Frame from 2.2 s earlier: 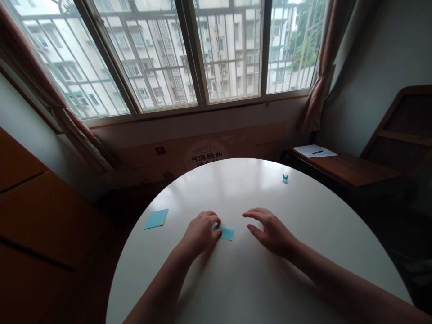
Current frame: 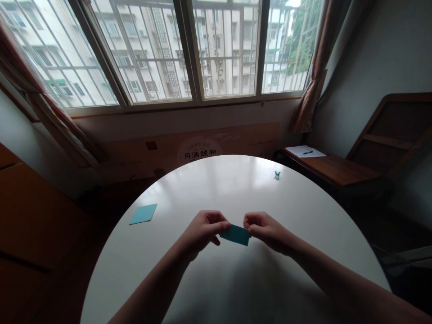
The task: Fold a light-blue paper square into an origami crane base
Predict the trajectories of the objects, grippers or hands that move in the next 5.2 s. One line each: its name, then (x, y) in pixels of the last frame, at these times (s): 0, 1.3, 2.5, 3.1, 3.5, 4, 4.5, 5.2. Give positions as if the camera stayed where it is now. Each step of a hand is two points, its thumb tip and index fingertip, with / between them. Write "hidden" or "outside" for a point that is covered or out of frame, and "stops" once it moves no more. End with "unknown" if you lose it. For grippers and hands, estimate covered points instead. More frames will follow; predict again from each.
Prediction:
folded light-blue origami paper: (235, 234) (240, 235) (244, 227) (244, 226) (240, 226) (233, 228) (231, 233) (230, 232)
left hand: (234, 225)/(229, 230) (239, 235)/(238, 234) (228, 237)/(231, 237) (238, 224)/(230, 230) (238, 220)/(237, 221) (238, 218)/(236, 225) (240, 222)/(235, 228) (238, 226)/(235, 226)
right hand: (246, 232)/(249, 236) (240, 231)/(240, 233) (249, 220)/(250, 223) (249, 216)/(250, 221) (244, 215)/(247, 223) (243, 226)/(245, 220) (241, 240)/(238, 234) (239, 234)/(240, 231)

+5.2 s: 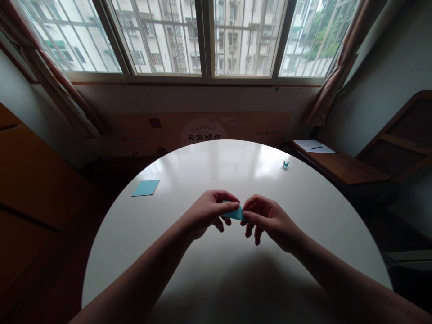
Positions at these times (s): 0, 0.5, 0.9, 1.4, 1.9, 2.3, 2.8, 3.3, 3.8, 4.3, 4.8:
folded light-blue origami paper: (234, 212) (236, 215) (236, 227) (235, 246) (239, 253) (238, 252) (236, 250) (238, 250) (237, 253) stops
left hand: (243, 207)/(239, 207) (240, 207)/(235, 206) (244, 217)/(242, 213) (220, 247)/(237, 251) (227, 282)/(246, 275) (228, 277)/(242, 270) (228, 277)/(243, 268) (228, 279)/(245, 269) (228, 277)/(245, 271) (228, 277)/(242, 273) (221, 314)/(242, 269)
right hand: (244, 215)/(244, 213) (243, 212)/(242, 212) (245, 232)/(239, 225) (247, 255)/(242, 257) (248, 264)/(244, 262) (243, 257)/(242, 259) (242, 257)/(243, 258) (248, 260)/(246, 261) (244, 260)/(244, 263) (245, 257)/(248, 259) (246, 257)/(250, 260)

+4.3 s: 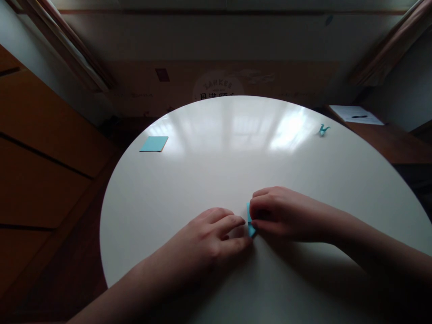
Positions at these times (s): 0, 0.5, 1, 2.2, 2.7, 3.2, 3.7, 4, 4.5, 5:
left hand: (237, 242)/(254, 240) (227, 270)/(252, 235) (239, 268)/(255, 249) (239, 264)/(253, 236) (246, 263)/(252, 240) (249, 271)/(263, 248) (260, 276)/(264, 248) (275, 275)/(265, 242) (269, 279)/(265, 247) (252, 275)/(262, 240)

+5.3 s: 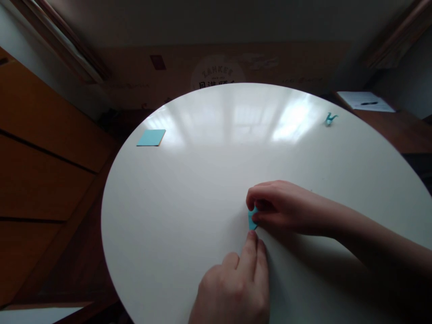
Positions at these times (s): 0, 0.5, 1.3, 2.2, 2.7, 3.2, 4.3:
folded light-blue origami paper: (252, 218) (250, 210) stops
left hand: (242, 272)/(259, 239) (248, 265)/(256, 229) (269, 285)/(262, 226) (243, 223)/(254, 211) (242, 223)/(254, 211) (246, 215)/(248, 212) (245, 231)/(252, 217)
right hand: (259, 218)/(255, 216) (257, 216)/(261, 217) (270, 213)/(266, 218) (265, 214)/(259, 215) (263, 213)/(260, 216) (262, 210)/(255, 213) (264, 198)/(257, 202)

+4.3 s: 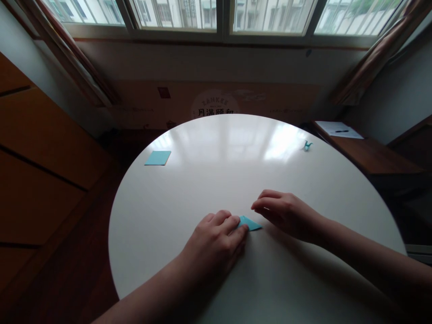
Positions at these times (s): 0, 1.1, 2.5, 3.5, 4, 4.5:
folded light-blue origami paper: (247, 223) (246, 223) (247, 224) (247, 223) (246, 232) (243, 231)
left hand: (244, 241)/(250, 228) (242, 240)/(248, 229) (242, 241)/(249, 228) (242, 241)/(249, 228) (240, 226)/(246, 227) (251, 226)/(263, 217)
right hand: (259, 211)/(254, 215) (268, 225)/(266, 231) (263, 227)/(267, 232) (268, 230)/(273, 236) (264, 199)/(258, 201) (268, 178)/(263, 178)

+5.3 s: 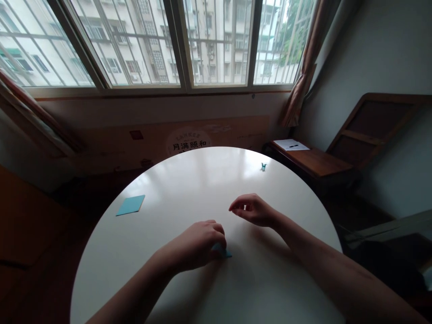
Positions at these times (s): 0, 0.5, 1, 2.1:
folded light-blue origami paper: (221, 250) (226, 222) (227, 213) (219, 220)
left hand: (221, 257)/(225, 256) (221, 227)/(220, 233) (218, 212)/(217, 201) (222, 213)/(221, 219)
right hand: (233, 212)/(230, 213) (231, 206)/(221, 210) (228, 213)/(230, 213) (226, 226)/(224, 220)

